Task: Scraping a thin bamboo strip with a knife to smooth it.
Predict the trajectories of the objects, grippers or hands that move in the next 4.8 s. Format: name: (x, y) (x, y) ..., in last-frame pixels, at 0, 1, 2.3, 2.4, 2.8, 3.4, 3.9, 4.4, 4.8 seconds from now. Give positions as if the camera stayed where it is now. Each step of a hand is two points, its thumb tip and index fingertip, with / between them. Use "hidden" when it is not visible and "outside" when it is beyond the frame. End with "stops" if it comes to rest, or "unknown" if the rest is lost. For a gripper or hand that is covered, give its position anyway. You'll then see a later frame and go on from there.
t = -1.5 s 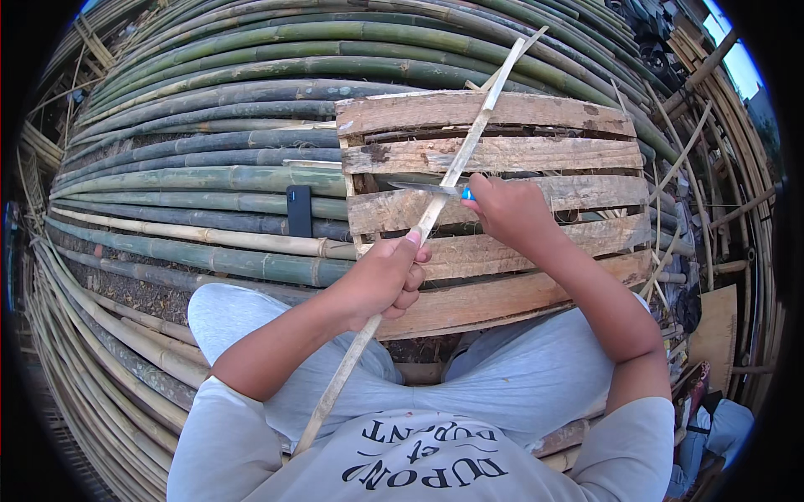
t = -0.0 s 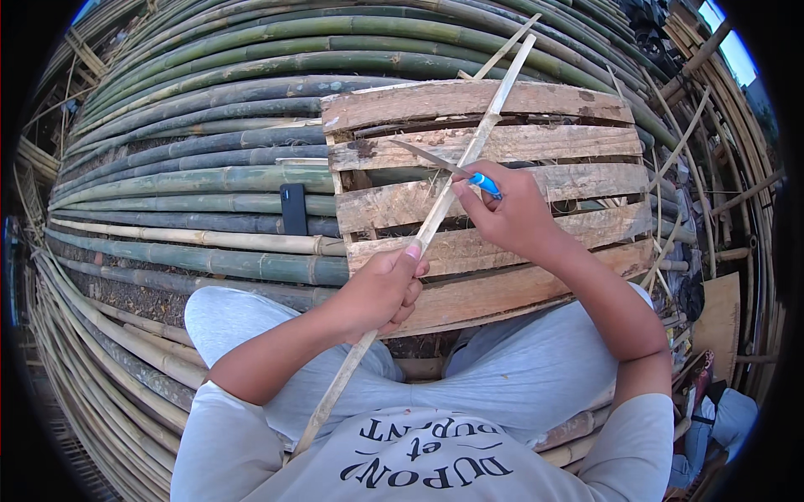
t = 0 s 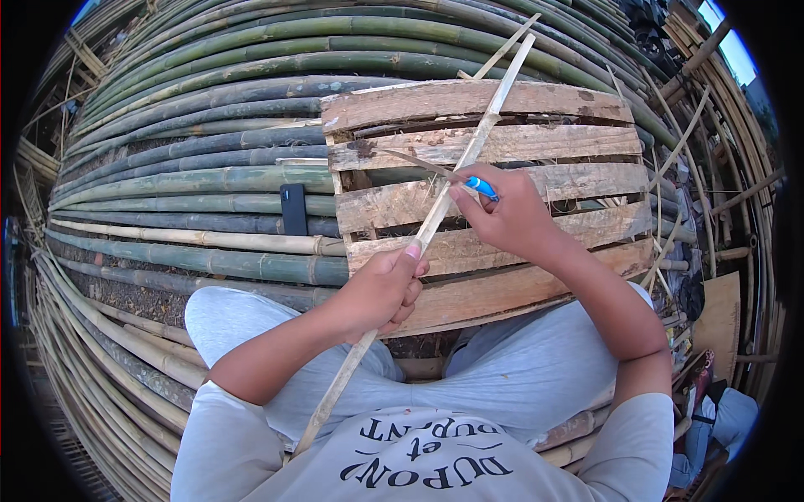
thin pale bamboo strip: (425, 235) (427, 236) (423, 233) (425, 234) (424, 230) (424, 224) (438, 209) (456, 214) (458, 230)
knife with blue handle: (452, 176) (448, 192) (458, 199) (457, 204) (453, 212) (480, 169) (476, 166) (479, 164) (497, 167)
right hand: (457, 192)/(464, 186) (470, 188)/(473, 175) (472, 202)/(455, 179) (479, 203)/(455, 180) (481, 200)/(463, 188) (487, 183)/(502, 178) (473, 183)/(498, 205) (468, 182)/(478, 207) (500, 177)/(505, 201)

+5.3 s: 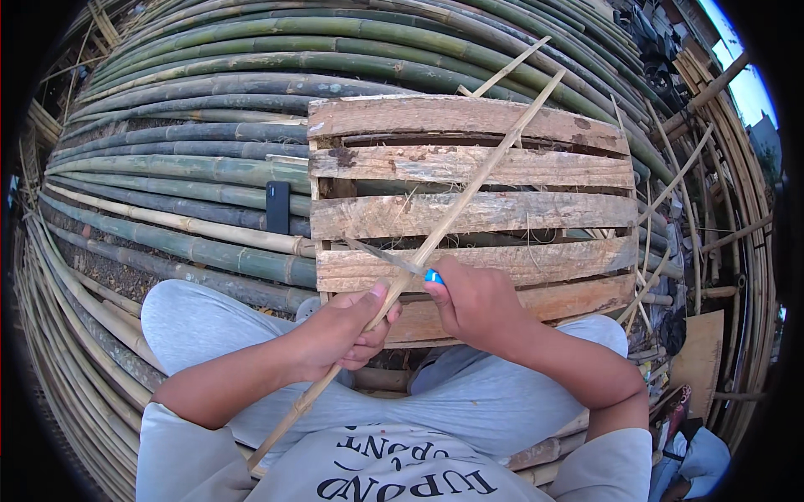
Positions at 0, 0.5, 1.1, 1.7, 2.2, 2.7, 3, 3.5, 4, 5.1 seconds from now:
thin pale bamboo strip: (403, 279) (407, 272) (405, 268) (406, 269) (404, 267) (398, 267) (395, 269) (398, 269) (400, 268) (396, 262)
knife with blue handle: (413, 269) (421, 252) (460, 192) (458, 187) (520, 143) (452, 199) (476, 171) (465, 179) (507, 149) (422, 232)
left hand: (383, 280)/(386, 322) (392, 271)/(392, 311) (388, 271)/(387, 310) (392, 265)/(388, 305) (389, 270)/(382, 309) (381, 272)/(373, 308) (381, 272)/(373, 309) (387, 274)/(373, 307) (391, 268)/(378, 302) (385, 263)/(377, 297)
right hand: (426, 287)/(442, 280) (438, 260)/(460, 256) (479, 200)/(496, 209) (471, 198)/(487, 198) (517, 153)/(536, 159) (474, 197)/(498, 200) (488, 183)/(507, 185) (473, 191)/(497, 191) (506, 163)/(525, 169) (450, 229)/(474, 228)

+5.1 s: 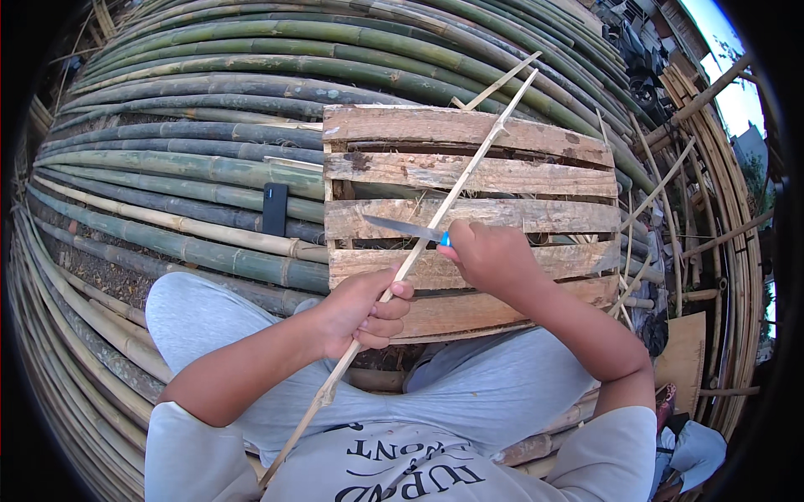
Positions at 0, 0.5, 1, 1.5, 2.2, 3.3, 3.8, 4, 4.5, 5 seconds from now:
knife with blue handle: (428, 233) (433, 218) (420, 229) (484, 165) (507, 154) (521, 148) (458, 200) (470, 197) (450, 222) (454, 205)
left hand: (399, 261)/(393, 293) (407, 239)/(403, 268) (399, 253)/(396, 287) (396, 263)/(394, 294) (405, 264)/(399, 297) (400, 265)/(393, 295) (402, 268)/(399, 301) (402, 275)/(401, 310) (402, 273)/(402, 314) (407, 259)/(408, 297)
right hand: (455, 231)/(477, 231) (442, 228)/(459, 221) (436, 241)/(455, 241) (485, 176)/(502, 184) (511, 167)/(524, 171) (529, 158)/(544, 164) (466, 222)/(487, 220) (490, 204)/(509, 207) (457, 235)/(479, 232) (466, 217)/(482, 211)

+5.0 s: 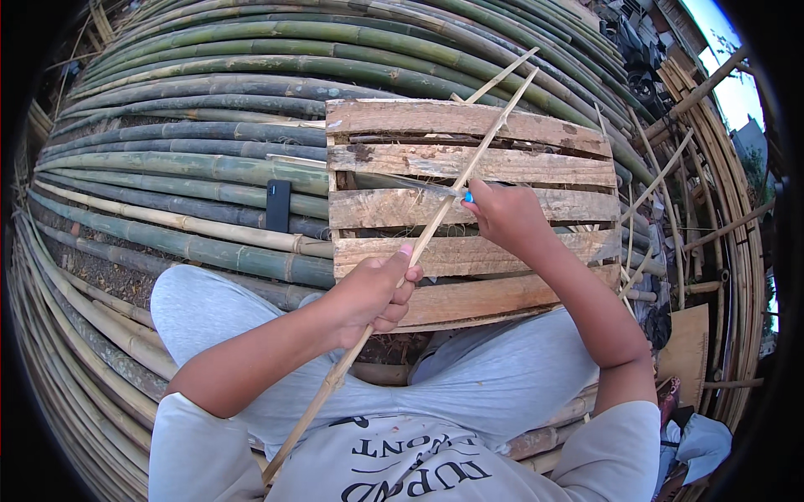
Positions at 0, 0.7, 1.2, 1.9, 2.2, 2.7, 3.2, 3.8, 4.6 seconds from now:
thin pale bamboo strip: (421, 245) (420, 256) (415, 254) (423, 261) (422, 261) (421, 261) (412, 255) (407, 247) (430, 255)
knife with blue handle: (454, 193) (509, 144) (514, 147) (510, 149) (464, 192) (512, 164) (487, 175) (457, 184) (518, 142)
left hand: (410, 244)/(411, 282) (403, 259)/(400, 297) (396, 262)/(393, 298) (405, 266)/(402, 307) unknown
right hand: (466, 205)/(482, 198) (510, 151)/(523, 156) (517, 158)/(531, 165) (510, 167)/(523, 174) (471, 207)/(488, 209) (503, 183)/(520, 193) (495, 175)/(512, 182) (473, 192)/(488, 195) (512, 155)/(517, 158)

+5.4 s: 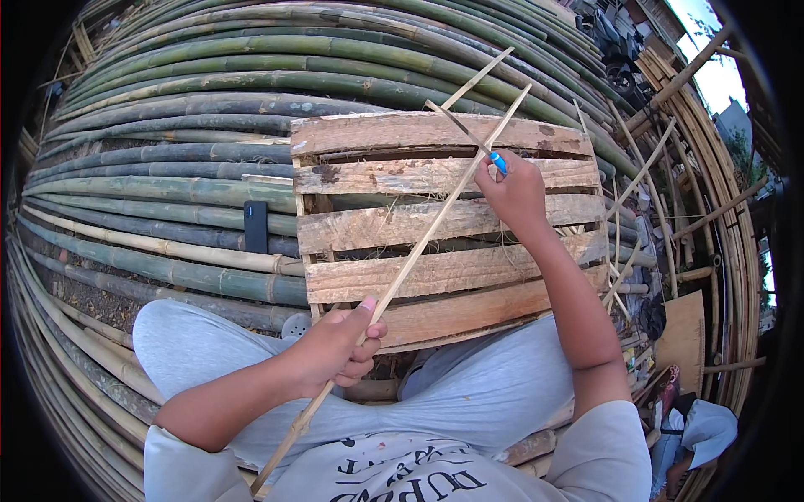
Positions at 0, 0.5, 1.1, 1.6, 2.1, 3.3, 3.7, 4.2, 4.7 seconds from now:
thin pale bamboo strip: (400, 277) (399, 279) (396, 273) (398, 276) hidden (372, 273) (369, 276) (372, 284) (380, 281)
knife with blue handle: (482, 147) (497, 142) (557, 123) (512, 139) (534, 130) (385, 258) (395, 247) (374, 263) (439, 189)
right hand: (482, 163)/(490, 165) (492, 162)/(498, 165) (538, 139)/(540, 145) (501, 154)/(498, 169) (511, 147)/(515, 159) (402, 268)/(423, 262) (408, 257)/(429, 248) (398, 276)/(416, 270) (439, 213)/(459, 215)

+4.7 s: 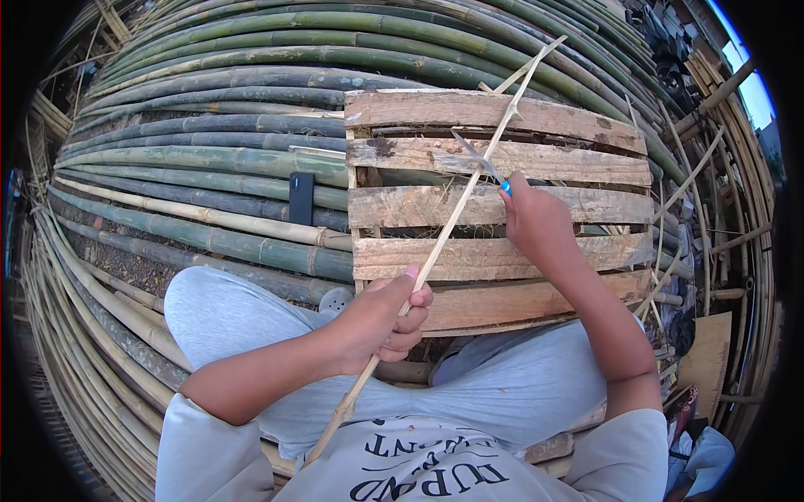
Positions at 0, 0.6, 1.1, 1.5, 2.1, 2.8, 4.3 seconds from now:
knife with blue handle: (494, 173) (462, 225) (440, 233) (458, 224) (429, 245) (444, 222) (453, 210)
left hand: (416, 265)/(414, 304) (422, 268)/(413, 304) (410, 255)/(415, 290) (419, 265)/(430, 290) (419, 269)/(415, 296) stops
right hand: (493, 198)/(512, 202) (470, 238)/(487, 236) (451, 248)/(472, 245) (468, 240)/(488, 249) (442, 259)/(469, 250) (445, 242)/(472, 237) (462, 221)/(484, 221)

